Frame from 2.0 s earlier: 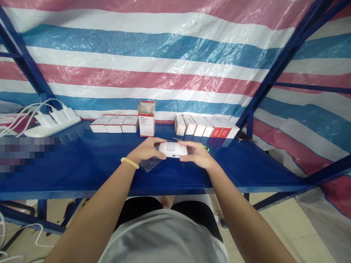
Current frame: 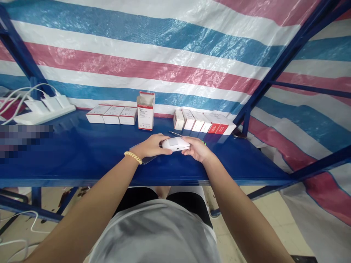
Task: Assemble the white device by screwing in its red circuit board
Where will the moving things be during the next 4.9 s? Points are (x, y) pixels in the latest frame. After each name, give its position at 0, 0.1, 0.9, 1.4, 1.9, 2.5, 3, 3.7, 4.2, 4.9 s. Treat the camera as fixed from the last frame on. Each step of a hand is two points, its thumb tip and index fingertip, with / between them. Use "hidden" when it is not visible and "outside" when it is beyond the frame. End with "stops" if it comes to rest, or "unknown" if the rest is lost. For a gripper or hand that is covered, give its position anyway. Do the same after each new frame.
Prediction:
white plastic device: (175, 145) (176, 145) (180, 139) (178, 143) (179, 142) (173, 139) (150, 122) (157, 132) (165, 133) (169, 139)
left hand: (173, 153)/(173, 142) (173, 152)/(174, 141) (172, 143)/(173, 131) (173, 148)/(175, 139) (172, 148)/(174, 140) (172, 149)/(172, 134) (158, 125)/(150, 116) (162, 126)/(160, 125) (167, 135)/(166, 122) (171, 146)/(175, 129)
right hand: (181, 137)/(179, 139) (181, 137)/(179, 139) (187, 136)/(182, 135) (184, 135)/(180, 135) (185, 132)/(183, 131) (180, 140)/(176, 136) (188, 138)/(185, 136) (178, 133)/(180, 132) (175, 129)/(176, 131) (177, 136)/(176, 135)

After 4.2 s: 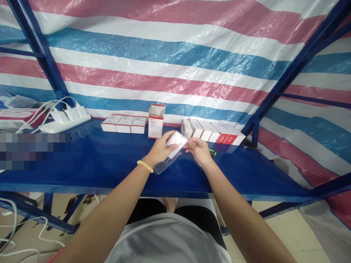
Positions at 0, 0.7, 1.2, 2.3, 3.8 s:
white plastic device: (175, 143) (180, 149) (179, 148) (178, 151) (182, 135)
left hand: (178, 145)/(177, 132) (181, 156)/(185, 139) (181, 156)/(185, 140) (178, 156)/(183, 146) (185, 142)/(188, 133)
right hand: (186, 139)/(186, 141) (188, 147)/(187, 145) (186, 149)/(186, 147) (181, 153)/(183, 150) (185, 132)/(184, 131)

